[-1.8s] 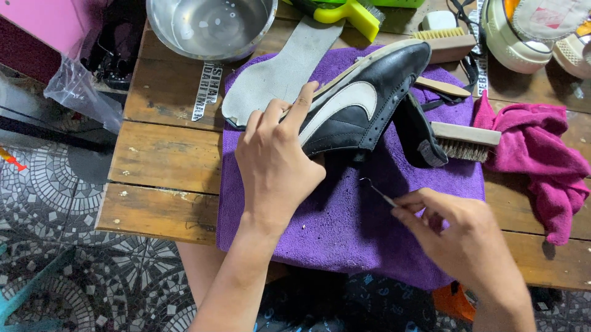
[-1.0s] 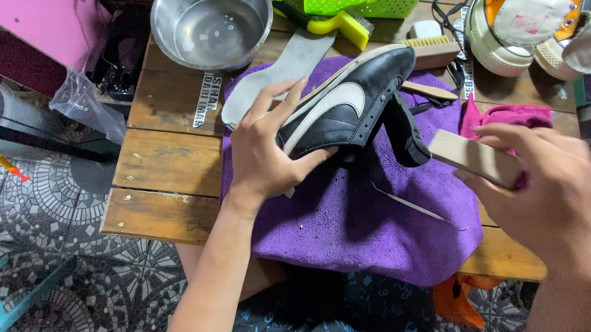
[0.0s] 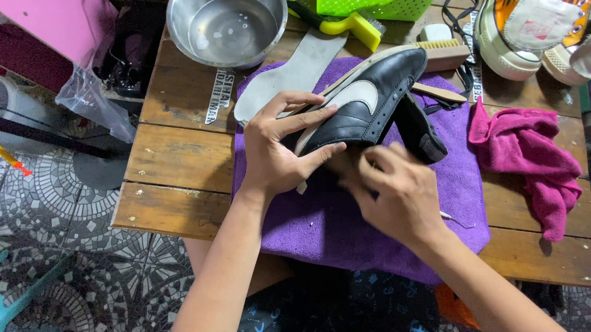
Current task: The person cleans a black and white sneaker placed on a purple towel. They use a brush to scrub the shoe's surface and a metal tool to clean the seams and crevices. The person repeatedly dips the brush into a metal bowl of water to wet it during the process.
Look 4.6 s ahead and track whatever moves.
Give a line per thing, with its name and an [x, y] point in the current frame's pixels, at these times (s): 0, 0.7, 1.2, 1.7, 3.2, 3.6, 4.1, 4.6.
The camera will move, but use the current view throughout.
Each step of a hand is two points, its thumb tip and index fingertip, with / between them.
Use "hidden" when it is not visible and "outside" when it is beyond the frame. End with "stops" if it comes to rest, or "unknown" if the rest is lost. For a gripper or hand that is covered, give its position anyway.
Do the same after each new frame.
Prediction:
wooden brush with dark bristles: [349, 166] [368, 152] [361, 166] [377, 151] [368, 154] [384, 143] [370, 150] [350, 160]
right hand: [345, 176]/[357, 165] [365, 147]/[377, 144] [341, 163]/[357, 158] [365, 148]/[378, 156] [365, 152]/[369, 146] [374, 142]/[382, 123] [371, 147]/[375, 134] [333, 164]/[347, 165]

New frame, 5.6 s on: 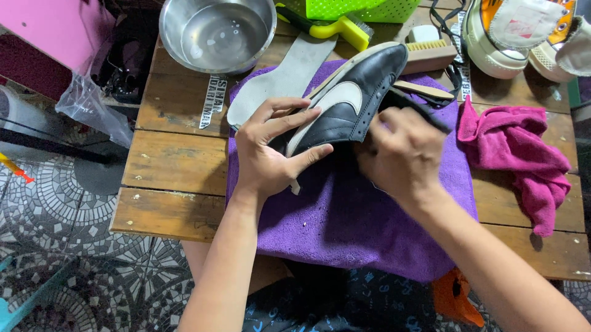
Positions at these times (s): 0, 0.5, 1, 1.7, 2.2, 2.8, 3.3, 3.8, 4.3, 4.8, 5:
black and white sneaker: [347, 103] [345, 103] [346, 101] [346, 100] [340, 105] [331, 112] [318, 124] stops
wooden brush with dark bristles: [368, 146] [359, 156] [338, 165] [362, 150] [412, 128] [255, 1] [225, 34] [224, 31] outside [254, 3] [252, 1]
left hand: [332, 145]/[318, 110] [331, 144]/[318, 106] [330, 141]/[317, 103] [332, 142]/[312, 95] [351, 108]/[322, 115] [347, 88]/[292, 94] [339, 85]/[299, 113] [340, 85]/[298, 112] [344, 86]/[291, 93] stops
right hand: [361, 137]/[376, 128] [352, 163]/[359, 149] [329, 176]/[340, 173] [355, 148]/[364, 134] [431, 132]/[400, 108] [264, 22]/[265, 0] [237, 52]/[244, 31] [234, 50]/[248, 33] [260, 28]/[267, 14] [265, 41]/[270, 24] [263, 40]/[271, 26]

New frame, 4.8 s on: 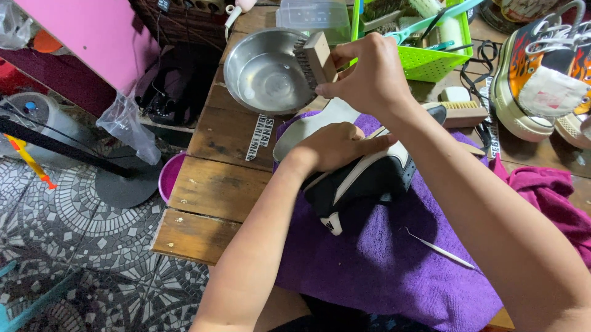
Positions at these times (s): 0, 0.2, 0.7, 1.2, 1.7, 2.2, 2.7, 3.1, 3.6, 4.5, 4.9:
black and white sneaker: [371, 169] [370, 170] [381, 161] [372, 91] [347, 90] [363, 100] [376, 112] [401, 121] [393, 117] [373, 108] [385, 108]
wooden brush with dark bristles: [316, 62] [315, 60] [352, 21] [552, 98] [430, 170] [418, 168] [398, 172] [401, 185] [400, 192] [391, 175] [404, 178]
left hand: [396, 141]/[345, 142] [396, 141]/[346, 141] [390, 122]/[349, 141] [323, 77]/[349, 66] [298, 86]/[318, 62] [313, 88]/[336, 68] [329, 102]/[349, 81] [359, 106]/[364, 127] [347, 101]/[365, 115] [328, 96]/[351, 77] [340, 96]/[372, 96]
right hand: [320, 92]/[327, 79] [319, 92]/[329, 81] [368, 27]/[373, 31] [566, 95]/[527, 92] [455, 155]/[444, 176] [434, 169]/[421, 151] [389, 178]/[398, 167] [396, 193]/[383, 176] [412, 201]/[400, 172] [397, 180]/[385, 164] [410, 187]/[406, 163]

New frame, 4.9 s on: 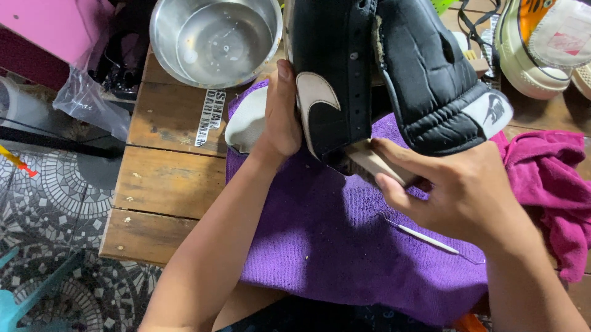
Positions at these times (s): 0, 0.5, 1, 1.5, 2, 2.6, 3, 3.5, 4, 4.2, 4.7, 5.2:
black and white sneaker: [346, 74] [348, 72] [328, 64] [344, 69] [357, 77] [358, 79] [367, 83] [376, 83] [370, 83] [367, 81] [364, 83] [359, 85]
wooden brush with dark bristles: [374, 163] [352, 165] [364, 153] [361, 161] [368, 153] [361, 164] [361, 169] [359, 167] [350, 168] [419, 92] [411, 117] [355, 170]
left hand: [281, 62]/[332, 58] [284, 68]/[323, 66] [272, 63]/[298, 37] [279, 62]/[317, 48] [293, 69]/[308, 103] [289, 72]/[329, 96] [304, 69]/[325, 103] [325, 52]/[318, 94] [320, 47]/[322, 94] [320, 46]/[316, 93] [319, 49]/[310, 93] [301, 57]/[308, 95]
right hand: [381, 175]/[376, 145] [361, 163]/[359, 160] [383, 152]/[368, 145] [373, 169]/[361, 150] [392, 136]/[381, 149] [381, 142]/[381, 168] [366, 169]/[365, 165] [362, 163]/[354, 160] [351, 168]/[343, 160] [403, 113]/[423, 131] [392, 128]/[403, 132] [364, 180]/[358, 165]

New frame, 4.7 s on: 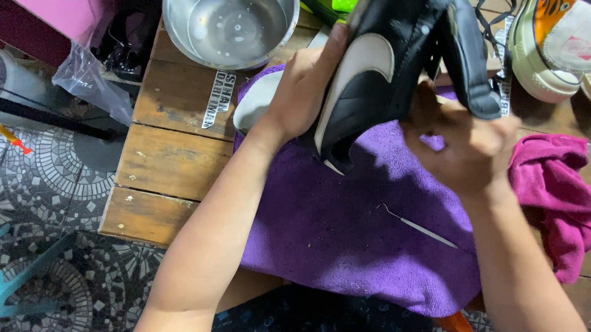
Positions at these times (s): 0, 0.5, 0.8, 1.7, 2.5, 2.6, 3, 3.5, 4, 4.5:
black and white sneaker: [383, 69] [379, 70] [384, 73] [399, 78] [409, 78] [407, 81] [403, 75] [403, 76] [409, 75] [402, 73]
wooden brush with dark bristles: [423, 109] [364, 159] [364, 162] [364, 168] [365, 163] [360, 166] [371, 173] [346, 169] [375, 156] [392, 150]
left hand: [341, 30]/[326, 77] [324, 37]/[325, 79] [328, 46]/[325, 84] [341, 47]/[329, 83] [352, 49]/[337, 84] [351, 52]/[340, 85] [347, 51]/[339, 86] stops
right hand: [403, 119]/[414, 124] [373, 170]/[367, 154] [367, 171]/[368, 174] [364, 178]/[377, 174] [371, 174]/[361, 159] [365, 175]/[355, 161] [375, 175]/[363, 167] [352, 158]/[347, 175] [389, 140]/[389, 159] [408, 136]/[410, 158]

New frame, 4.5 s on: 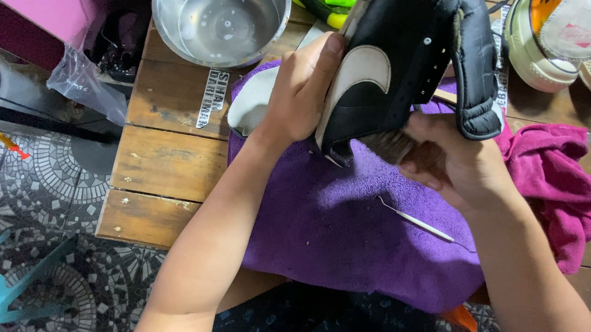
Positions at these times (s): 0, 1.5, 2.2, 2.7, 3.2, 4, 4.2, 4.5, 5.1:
black and white sneaker: [395, 65] [393, 65] [390, 63] [382, 70] [363, 58] [377, 62] [382, 66] [383, 61] [396, 61]
wooden brush with dark bristles: [388, 144] [377, 145] [401, 136] [403, 134] [365, 156] [371, 159] [351, 157] [363, 155] [350, 154]
left hand: [338, 39]/[328, 77] [332, 32]/[328, 70] [331, 36]/[331, 71] [325, 38]/[316, 78] [299, 20]/[328, 53] [316, 28]/[320, 71] [323, 33]/[323, 74] [320, 27]/[321, 72] [335, 33]/[326, 72]
right hand: [404, 129]/[406, 151] [373, 146]/[372, 139] [388, 133]/[392, 127] [386, 141]/[396, 128] [371, 173]/[369, 143] [386, 181]/[376, 150] [348, 171]/[355, 162] [368, 171]/[363, 154] [353, 160]/[349, 147]

